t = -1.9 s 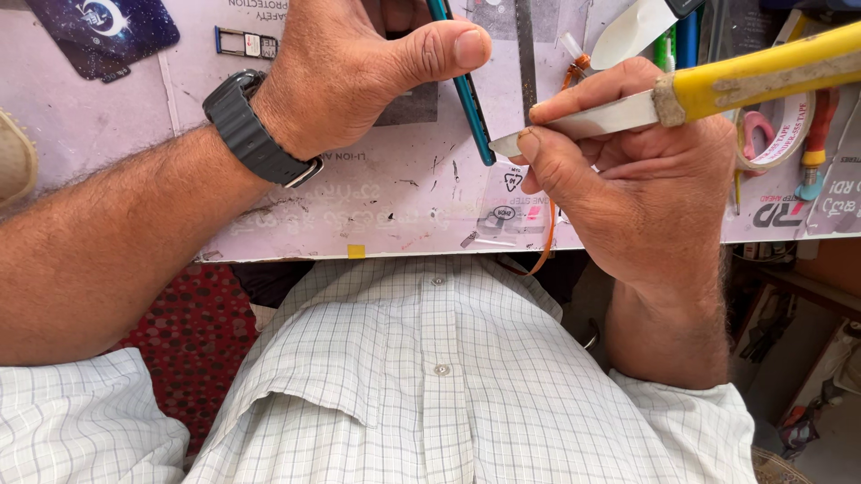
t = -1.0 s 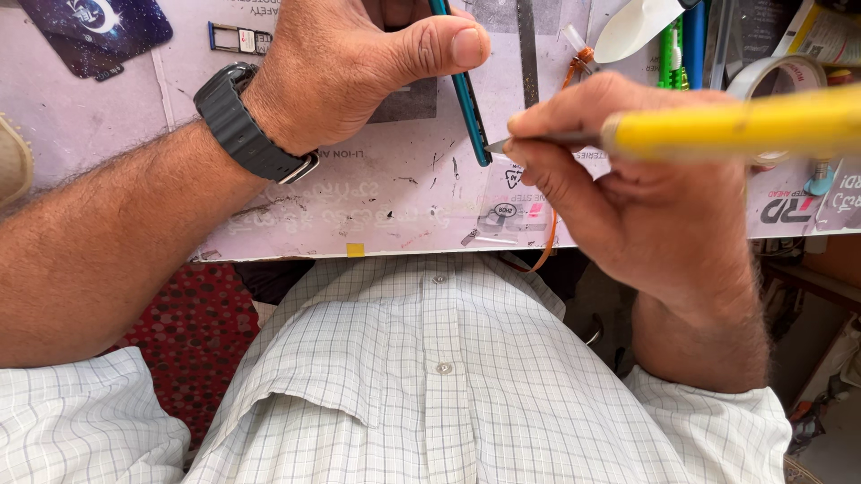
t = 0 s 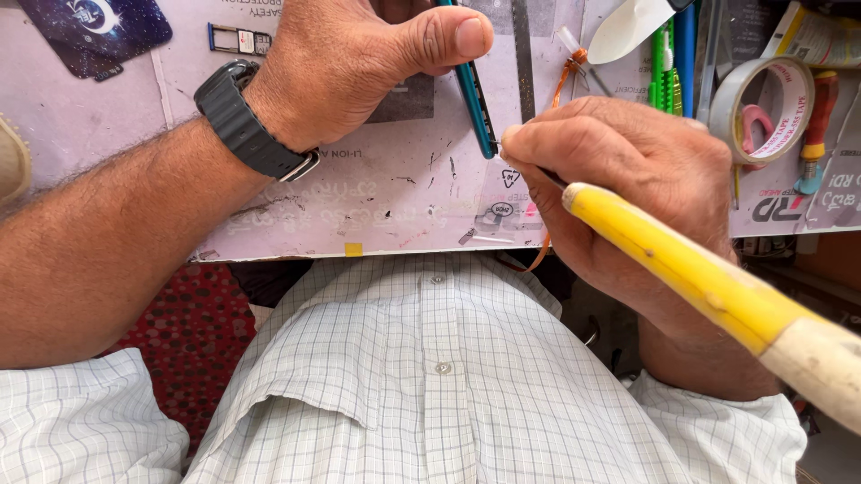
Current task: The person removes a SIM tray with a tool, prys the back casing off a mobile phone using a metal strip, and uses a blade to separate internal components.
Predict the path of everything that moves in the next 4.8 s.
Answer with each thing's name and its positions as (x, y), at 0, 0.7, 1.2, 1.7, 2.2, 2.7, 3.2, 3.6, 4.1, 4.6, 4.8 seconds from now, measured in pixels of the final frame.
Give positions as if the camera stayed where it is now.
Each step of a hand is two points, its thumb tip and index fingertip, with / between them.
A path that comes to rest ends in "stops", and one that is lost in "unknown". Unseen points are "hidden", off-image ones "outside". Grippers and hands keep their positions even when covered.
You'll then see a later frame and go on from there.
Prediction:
teal smartphone: (465, 71) (455, 58) (461, 56) (474, 56) (470, 61) (462, 62) (469, 56) (488, 96) (498, 95) (480, 91) (477, 89)
yellow-handled knife: (646, 255) (664, 247) (714, 101) (694, 86) (678, 189) (784, 44) (740, 47) (858, 14) outside outside outside
left hand: (462, 53)/(441, 53) (475, 82)/outside (480, 72)/outside (484, 80)/outside (486, 73)/(468, 1) (479, 70)/(467, 4) (482, 76)/outside (496, 182)/outside (496, 186)/outside (510, 116)/outside (509, 114)/outside
right hand: (507, 148)/(529, 147) (508, 155)/(524, 151) (533, 135)/(545, 118) (531, 131)/(547, 120) (524, 146)/(539, 139) (586, 99)/(609, 84) (564, 112)/(583, 95) (591, 68)/(624, 49) (601, 37)/(633, 23) (582, 22)/(621, 8) (575, 4)/outside

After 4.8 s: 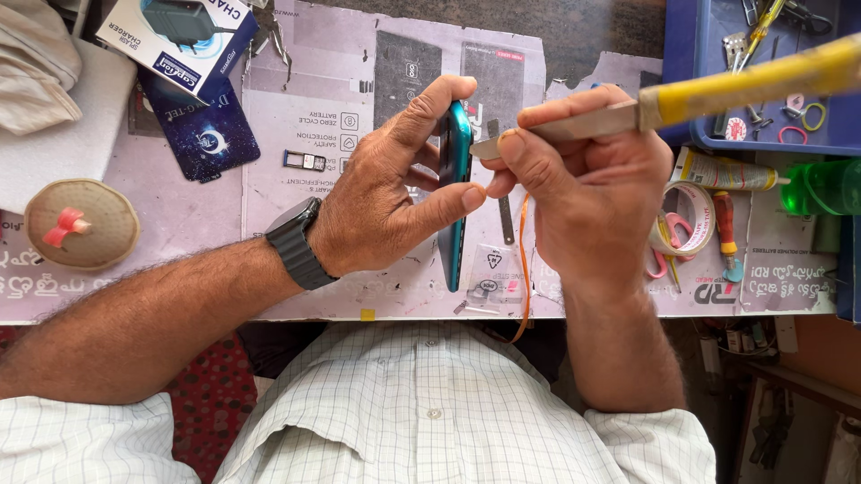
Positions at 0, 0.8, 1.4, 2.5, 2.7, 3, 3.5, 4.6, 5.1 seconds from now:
teal smartphone: (456, 186) (453, 185) (453, 185) (445, 183) (452, 189) (471, 187) (427, 185) (468, 160) (437, 150)
yellow-handled knife: (679, 104) (669, 118) (640, 172) (692, 116) (692, 161) (727, 171) (546, 182) (562, 145) (565, 136)
left hand: (478, 202)/(462, 80) (488, 196)/(463, 77) (489, 187)/(457, 71) (478, 203)/(457, 89) (484, 214)/(466, 102) (483, 199)/(479, 125) (432, 140)/(434, 134) (495, 107)/(500, 59) (438, 115)/(449, 70)
right hand: (513, 138)/(531, 132) (505, 130)/(520, 127) (492, 134)/(510, 136) (519, 146)/(539, 138) (522, 171)/(547, 157) (589, 179)/(607, 163) (553, 250)/(549, 227) (533, 176)/(526, 147) (543, 174)/(536, 148)

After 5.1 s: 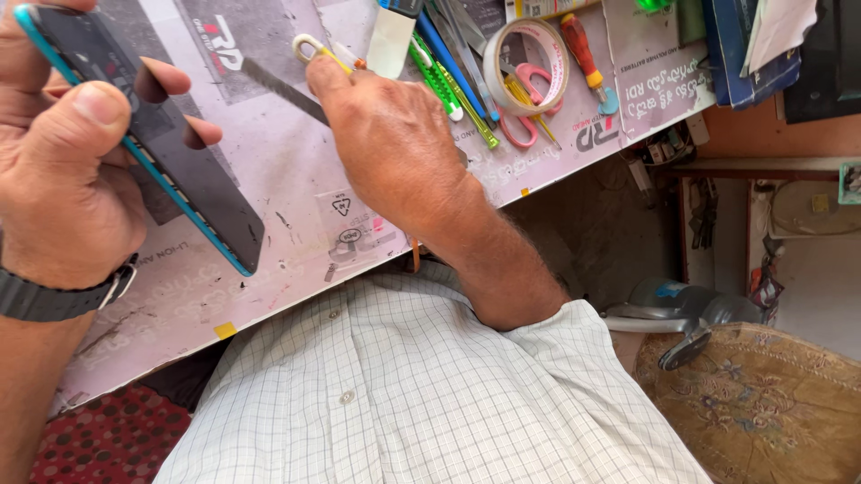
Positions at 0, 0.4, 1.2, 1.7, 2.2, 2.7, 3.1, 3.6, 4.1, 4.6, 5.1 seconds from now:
teal smartphone: (159, 145) (162, 161) (190, 177) (167, 153) (146, 160) (150, 145) (148, 165) (156, 155) (193, 164) (157, 168) (125, 151)
yellow-handled knife: (327, 58) (306, 68) stops
dark metal strip (hacksaw blade): (285, 90) (285, 90) (285, 90) (285, 90) (285, 90) (285, 90) (285, 90) (294, 111) (303, 136) outside (317, 94)
green utility cutter: (436, 78) (436, 78) (436, 78) (436, 78) (436, 78) (422, 48) (396, 73) (364, 78) stops
left hand: (114, 101)/(102, 24) (102, 97)/(90, 22) (131, 121)/(112, 49) (108, 96)/(67, 5) (94, 104)/(65, 7) (99, 93)/outside (103, 110)/outside (123, 102)/outside (178, 123)/outside (195, 177)/outside (211, 193)/(29, 27)
right hand: (352, 110)/(326, 80) (326, 140)/(315, 111) (390, 249)/(392, 227) (375, 257)/(379, 240) (461, 188)/(471, 171) (415, 95)/(433, 77) (433, 101)/(450, 100) (359, 146)/(361, 130) (358, 146)/(336, 117) (381, 7)/outside (253, 137)/(274, 100)

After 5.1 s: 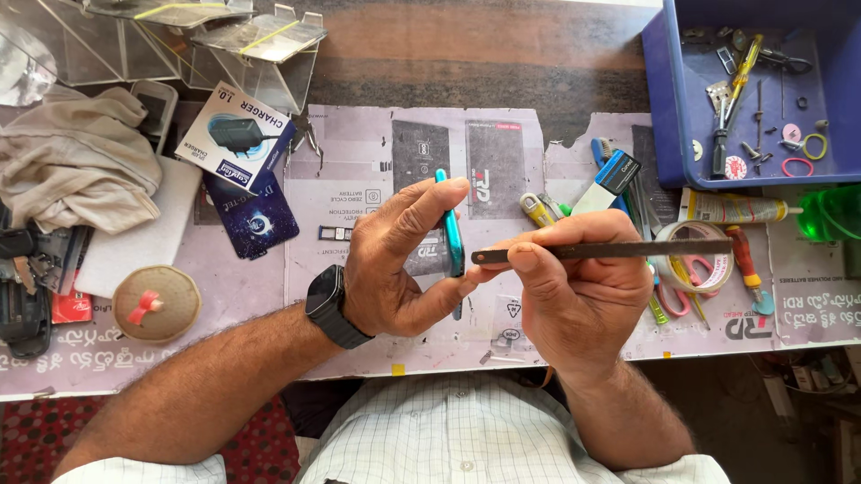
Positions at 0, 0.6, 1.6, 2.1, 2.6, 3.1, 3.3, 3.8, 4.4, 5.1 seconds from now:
teal smartphone: (452, 242) (449, 239) (457, 239) (459, 241) (459, 244) (459, 237) (452, 240) (455, 240) (462, 240) (444, 261)
dark metal strip (hacksaw blade): (601, 250) (585, 276) (571, 326) (568, 341) (595, 304) (605, 245) (562, 280) (537, 294) (582, 245) (604, 231)
left hand: (471, 275)/(458, 185) (470, 274)/(452, 180) (482, 264)/(467, 169) (481, 262)/(472, 175) (484, 266)/(470, 178) (495, 255)/(464, 167) (484, 255)/(456, 172) (487, 263)/(467, 179) (483, 263)/(473, 181) (453, 245)/(453, 173)
right hand: (527, 255)/(545, 239) (503, 261)/(529, 249) (495, 263)/(526, 262) (495, 271)/(528, 267) (509, 267)/(538, 258) (537, 237)/(561, 230) (516, 255)/(547, 245) (501, 273)/(520, 273) (519, 257)/(544, 238) (555, 246)/(570, 231)

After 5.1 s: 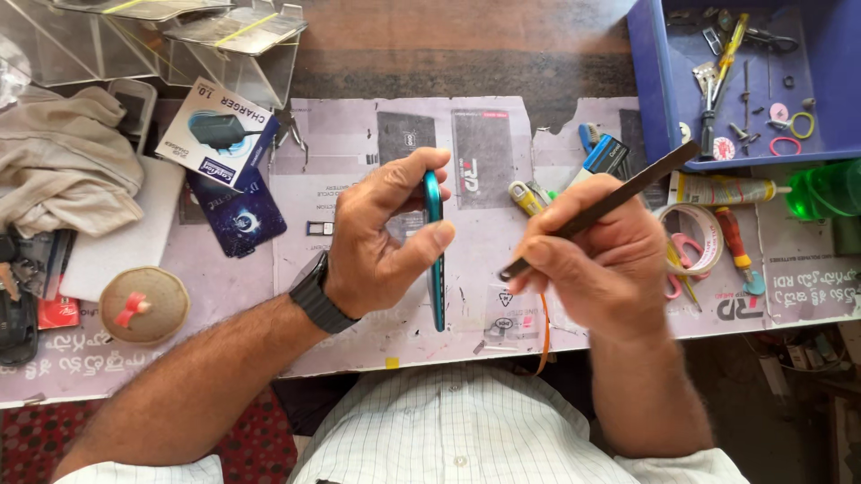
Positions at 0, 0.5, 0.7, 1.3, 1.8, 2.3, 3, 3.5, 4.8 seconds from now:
teal smartphone: (436, 245) (458, 234) (455, 237) (471, 242) (468, 244) (466, 247) (473, 238) (472, 242) (478, 147)
dark metal strip (hacksaw blade): (600, 208) (605, 201) (607, 204) (630, 240) (589, 285) (636, 199) (636, 257) (636, 254) (615, 111)
left hand: (445, 228)/(444, 153) (477, 264)/(470, 179) (476, 265)/(472, 182) (501, 273)/(487, 183) (499, 272)/(486, 183) (493, 279)/(486, 184) (491, 283)/(464, 178) (488, 284)/(463, 182) (494, 193)/(487, 77)
right hand: (550, 227)/(566, 211) (521, 222)/(548, 205) (517, 226)/(548, 208) (517, 239)/(550, 231) (512, 260)/(548, 253) (528, 221)/(566, 206) (525, 260)/(560, 243) (520, 263)/(554, 251) (527, 148)/(552, 131)

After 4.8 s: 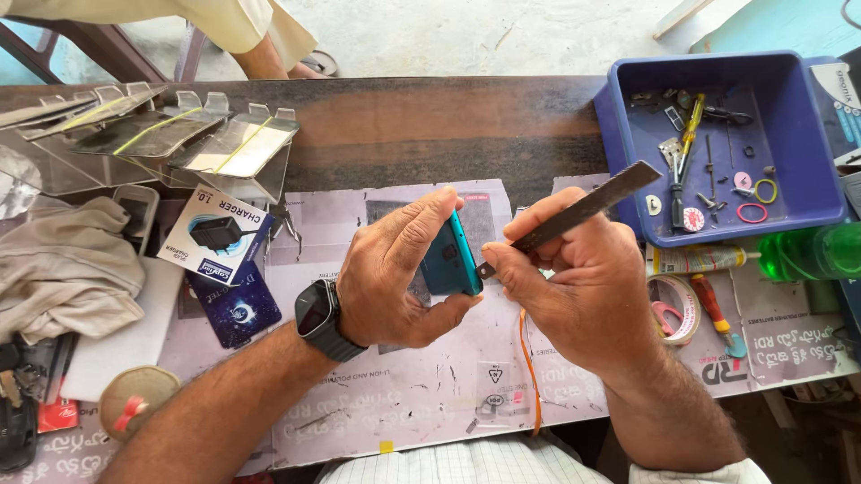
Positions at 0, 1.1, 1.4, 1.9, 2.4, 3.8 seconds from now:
dark metal strip (hacksaw blade): (570, 216) (580, 196) (574, 211) (579, 204) (573, 213) (578, 206)
right hand: (496, 251)/(517, 236) (490, 221)/(520, 207) (482, 230)/(512, 216) (485, 231)/(513, 218) (483, 242)/(508, 228) (491, 244)/(512, 229)

